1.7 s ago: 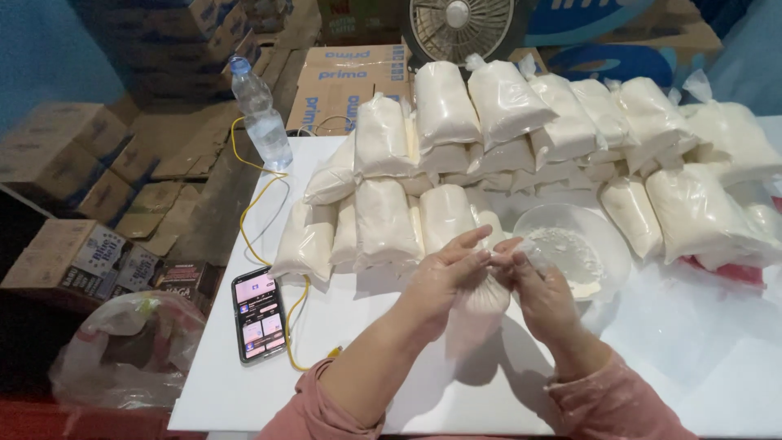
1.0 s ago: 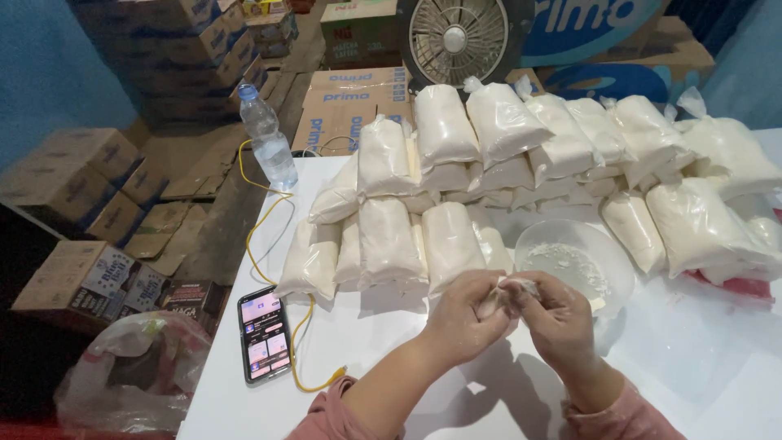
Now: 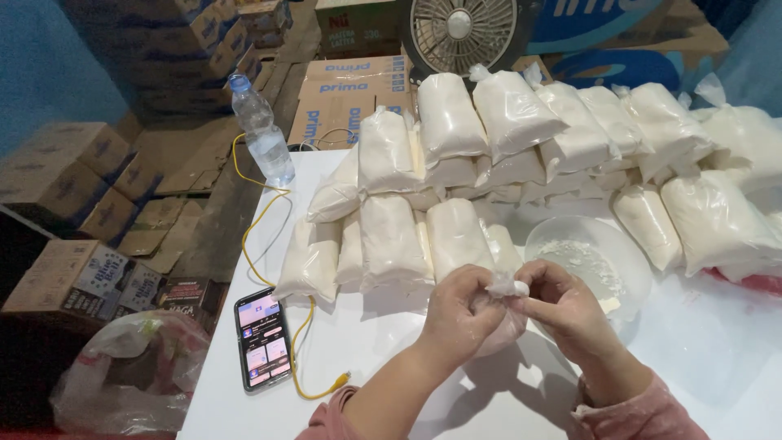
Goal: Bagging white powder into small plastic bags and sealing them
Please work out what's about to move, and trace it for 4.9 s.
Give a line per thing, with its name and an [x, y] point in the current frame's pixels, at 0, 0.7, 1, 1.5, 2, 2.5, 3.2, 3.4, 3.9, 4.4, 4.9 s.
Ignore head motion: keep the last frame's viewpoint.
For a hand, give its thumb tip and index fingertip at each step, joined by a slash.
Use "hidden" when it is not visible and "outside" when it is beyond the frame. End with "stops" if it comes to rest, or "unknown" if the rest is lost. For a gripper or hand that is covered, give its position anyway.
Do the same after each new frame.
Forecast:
knotted bag of white powder: [502, 320] [507, 320] [493, 324] [491, 328] [485, 332] [486, 331] [491, 331] [490, 332] [490, 328] [491, 331] [494, 326]
left hand: [498, 302]/[498, 294] [492, 294]/[496, 310] [484, 289]/[479, 302] [493, 282]/[498, 291] [500, 287]/[485, 282] [496, 291]/[499, 283] [498, 297]/[503, 290] [498, 298]/[495, 292] [497, 301]/[499, 278] [498, 299]/[500, 281] [497, 303]/[505, 273]
right hand: [513, 303]/[524, 292] [516, 319]/[522, 318] [504, 310]/[520, 316] [499, 313]/[519, 322] [495, 321]/[507, 327] [504, 319]/[513, 319] [505, 309]/[504, 298] [502, 306]/[500, 294] [506, 303]/[505, 297] [506, 297]/[502, 294] [514, 294]/[506, 285]

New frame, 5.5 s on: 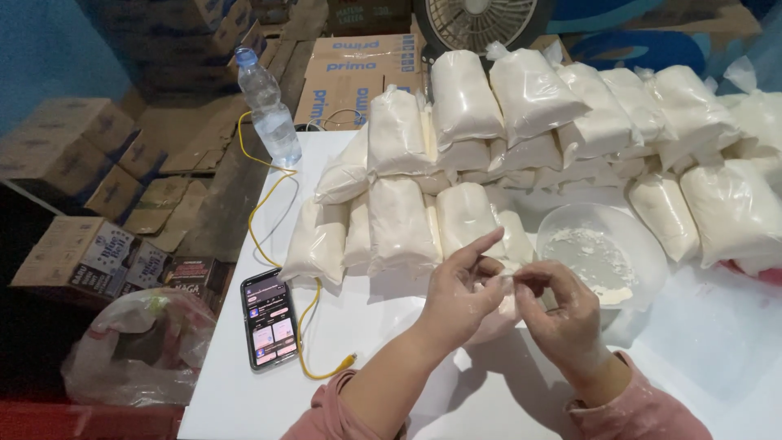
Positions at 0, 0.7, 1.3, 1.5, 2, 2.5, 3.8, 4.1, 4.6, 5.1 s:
knotted bag of white powder: [499, 315] [500, 318] [501, 323] [495, 319] [499, 319] [497, 320] [505, 321] [513, 321] [517, 310] [529, 320]
left hand: [503, 281]/[500, 230] [507, 277]/[460, 211] [510, 282]/[500, 228] [508, 281]/[489, 220] [502, 285]/[481, 219] [506, 273]/[465, 220] [520, 283]/[517, 264] [514, 292]/[524, 286] [535, 294]/[532, 298] [548, 312]/[548, 304]
right hand: [525, 282]/[523, 276] [512, 289]/[518, 282] [517, 289]/[528, 296] [513, 285]/[520, 281] [511, 290]/[519, 281] [514, 286]/[520, 286] [525, 297]/[536, 308] [535, 298]/[548, 313] [541, 291]/[553, 311] [548, 284]/[553, 303]

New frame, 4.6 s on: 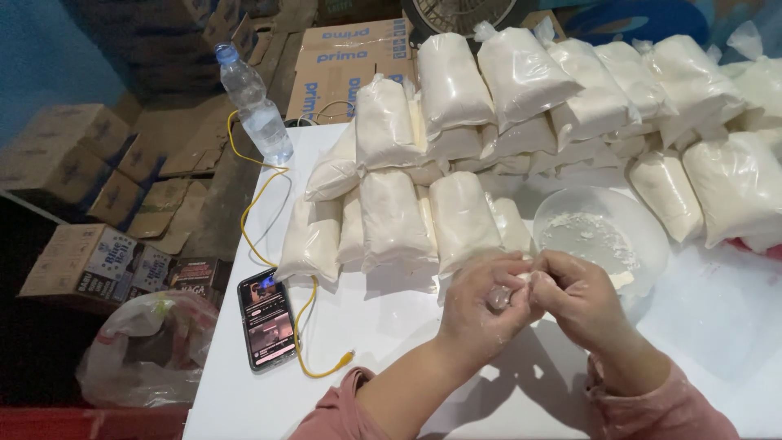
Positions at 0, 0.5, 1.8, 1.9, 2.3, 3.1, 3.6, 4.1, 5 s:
knotted bag of white powder: [511, 301] [522, 311] [523, 318] [525, 311] [541, 310] [474, 241] [439, 183] [446, 185] [437, 185]
knotted bag of white powder: [384, 121] [384, 121] [384, 121] [384, 121] [384, 121] [384, 121] [384, 121] [384, 121] [368, 125]
left hand: [528, 283]/[524, 288] [541, 302]/[540, 294] [535, 321]/[528, 303] [555, 331]/[530, 291] [544, 350]/[539, 286] [462, 230]/[445, 218] [447, 235]/[420, 188] [453, 248]/[424, 185] [374, 132]/[332, 103]
right hand: [535, 279]/[549, 299] [542, 273]/[549, 292] [545, 261]/[545, 304] [545, 256]/[553, 300] [572, 260]/[571, 251] [467, 267]/[480, 234] [447, 195]/[466, 163] [439, 218]/[449, 168] [441, 212]/[456, 155]

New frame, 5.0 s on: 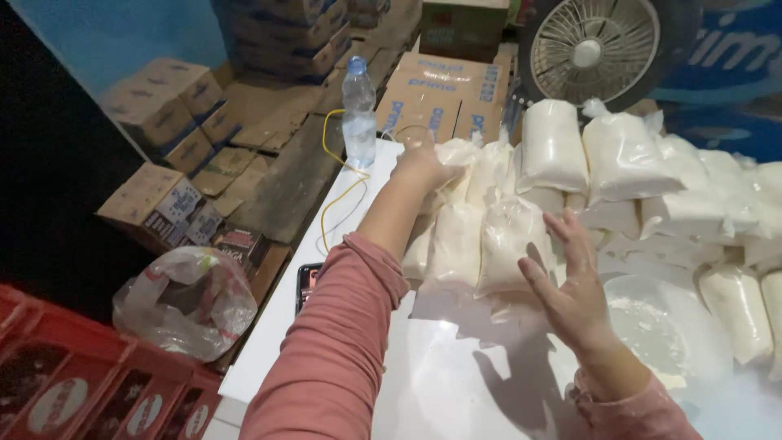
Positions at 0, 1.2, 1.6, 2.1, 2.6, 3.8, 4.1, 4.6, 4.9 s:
knotted bag of white powder: [453, 159] [625, 206] outside [741, 165] [746, 169] stops
empty clear plastic bag: hidden hidden hidden hidden hidden outside [766, 434] outside outside
left hand: [464, 168]/[431, 132] [622, 233]/[647, 208] [679, 283]/[701, 221] [644, 269]/[653, 235] [641, 289]/[644, 263] outside outside outside [734, 406]/[746, 410]
right hand: [522, 261]/[549, 214] [707, 223]/[620, 215] outside [769, 159]/[777, 153] outside outside outside outside outside

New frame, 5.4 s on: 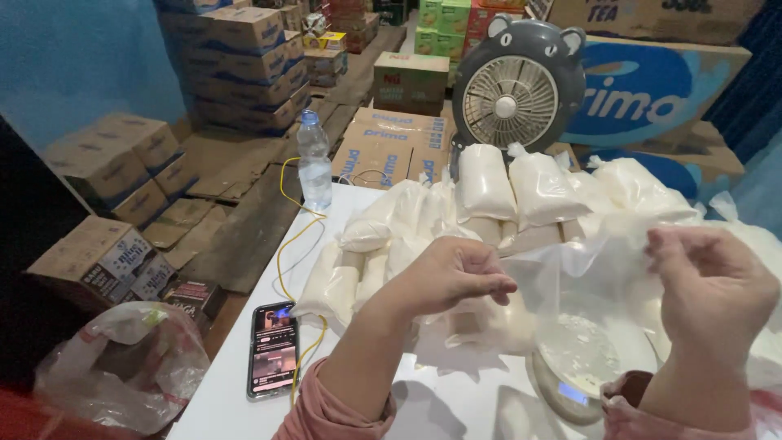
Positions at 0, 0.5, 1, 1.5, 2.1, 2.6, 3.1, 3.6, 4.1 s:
empty clear plastic bag: [574, 275] [545, 325] [545, 322] [543, 309] [540, 297] [556, 301] [555, 292] [545, 304] [530, 283]
left hand: [512, 287]/[501, 290] [522, 284]/[501, 260] [579, 327]/[536, 328] [561, 301]/[526, 319] [525, 270]/[522, 265] [545, 269]/[546, 274] [542, 295]/[547, 281] [550, 284]/[550, 247] [504, 273]/[525, 226]
right hand: [656, 225]/[663, 236] [584, 266]/[612, 299] [560, 278]/[555, 298] [543, 312]/[555, 309] [555, 291]/[569, 294] [573, 291]/[577, 283] [566, 279]/[569, 273] [581, 309]/[573, 309] [564, 314]/[559, 283]

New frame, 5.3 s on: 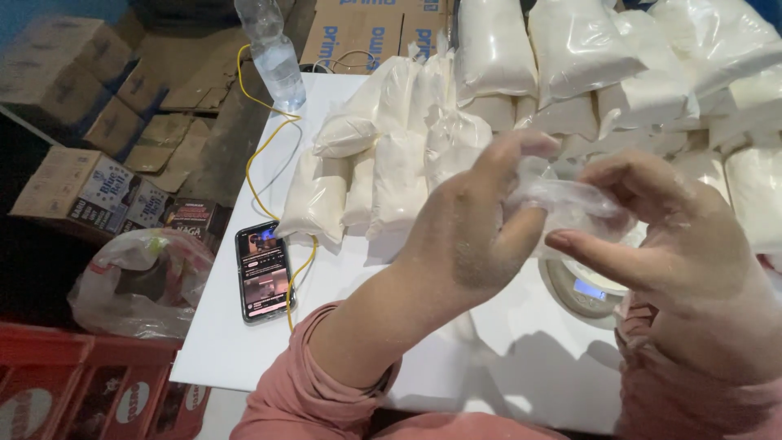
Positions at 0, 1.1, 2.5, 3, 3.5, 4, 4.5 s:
empty clear plastic bag: [560, 205] [556, 209] [540, 189] [569, 179] [581, 199] [551, 248] [555, 223]
left hand: [529, 217]/[548, 149] [533, 233]/[572, 131] [495, 181]/[518, 133] [537, 198]/[562, 135] [537, 224]/[572, 163] [536, 256]/[577, 180] [550, 223]/[596, 151]
right hand: [558, 236]/[582, 189] [597, 211]/[588, 188] [578, 228]/[584, 177] [612, 201]/[610, 157] [609, 207]/[597, 167] [560, 252]/[560, 237] [544, 238]/[578, 239]

